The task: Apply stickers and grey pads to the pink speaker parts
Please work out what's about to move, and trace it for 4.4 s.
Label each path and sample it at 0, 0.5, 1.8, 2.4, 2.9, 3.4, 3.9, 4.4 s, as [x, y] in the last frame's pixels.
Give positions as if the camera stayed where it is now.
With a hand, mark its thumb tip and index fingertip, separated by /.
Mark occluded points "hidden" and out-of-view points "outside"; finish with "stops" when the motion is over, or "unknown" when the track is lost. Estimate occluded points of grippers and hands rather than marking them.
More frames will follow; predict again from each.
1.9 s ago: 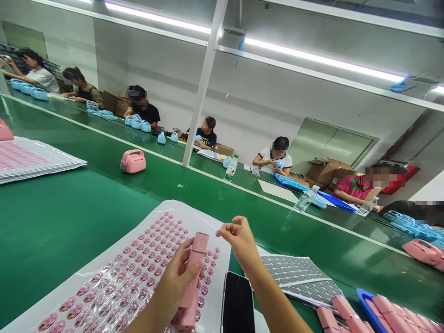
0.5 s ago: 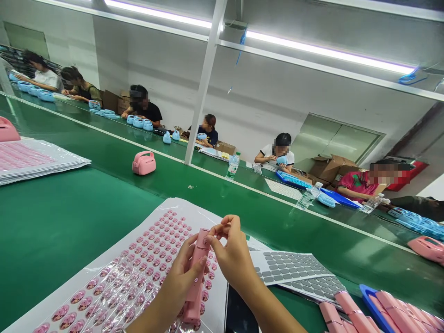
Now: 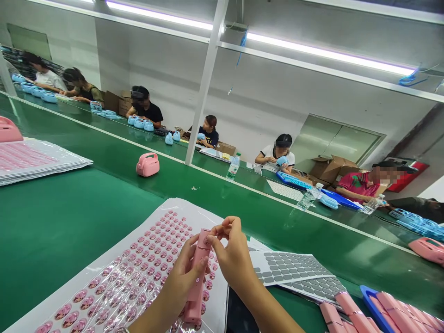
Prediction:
pink toy microphone: [198, 266] [199, 266] [192, 253] [197, 239] stops
round pink sticker: hidden hidden hidden hidden [220, 251] [228, 236] [218, 240] [211, 243]
left hand: [207, 253]/[201, 235] [208, 253]/[201, 235] [183, 253]/[184, 235] [212, 259]/[207, 243] [208, 254]/[200, 240] [212, 257]/[205, 242] [201, 249]/[211, 263] [200, 250]/[211, 255]

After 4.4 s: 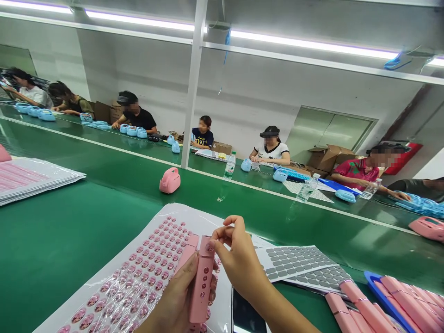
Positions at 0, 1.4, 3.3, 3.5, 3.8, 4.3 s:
pink toy microphone: [203, 280] [204, 283] [184, 260] [181, 255] stops
pink toy microphone: hidden hidden hidden hidden [192, 261] [164, 255]
left hand: [199, 254]/[211, 259] [203, 256]/[212, 258] [183, 260]/[180, 248] [192, 257]/[190, 245] [188, 245]/[191, 236] [151, 243]/[160, 242]

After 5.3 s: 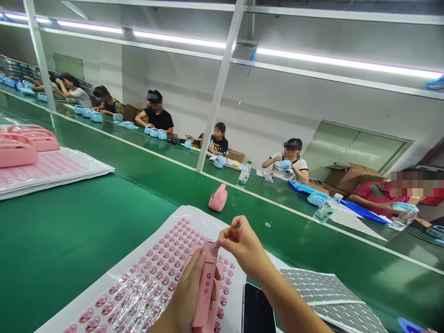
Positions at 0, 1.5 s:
round pink sticker: [216, 246] [216, 258]
left hand: [204, 251]/[210, 254] [211, 254]/[220, 258]
right hand: [221, 238]/[235, 229] [222, 252]/[228, 246]

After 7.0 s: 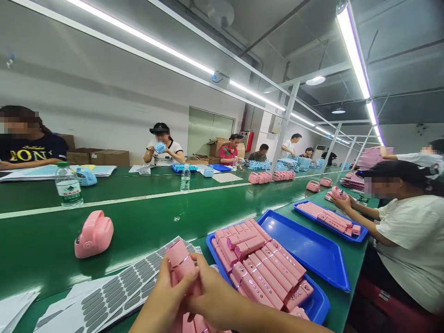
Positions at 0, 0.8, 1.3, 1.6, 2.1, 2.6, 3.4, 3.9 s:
pink toy microphone: [183, 266] [188, 284] [191, 297] [306, 280] [303, 293] [311, 304] [311, 294] [308, 295]
pink toy microphone: [300, 315] [300, 315] [300, 315] [300, 315] [313, 331] [302, 318] [292, 316] [285, 319]

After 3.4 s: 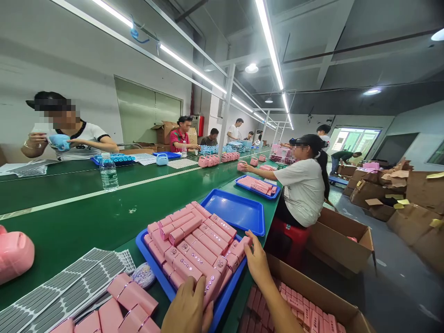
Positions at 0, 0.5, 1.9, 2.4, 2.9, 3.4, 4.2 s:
pink toy microphone: [239, 250] [237, 251] [235, 252] [235, 252] [226, 256] [243, 262] [227, 259]
pink toy microphone: [212, 281] [211, 284] [185, 268] stops
right hand: [246, 244]/[243, 232] [246, 246]/[253, 237] [221, 239]/[218, 230] [229, 275]/[206, 278] [233, 262]/[226, 250] [249, 269]/[244, 256] [241, 262]/[223, 254]

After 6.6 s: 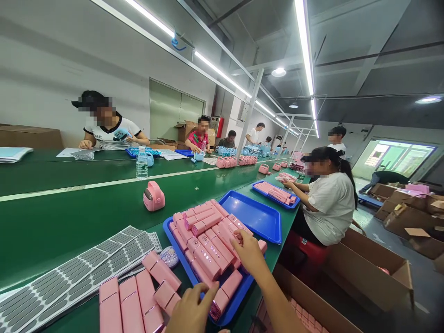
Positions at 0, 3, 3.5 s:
pink speaker with handle: [154, 197] [168, 188] hidden
right hand: [233, 238]/[232, 234] [158, 204]/[161, 197] unknown

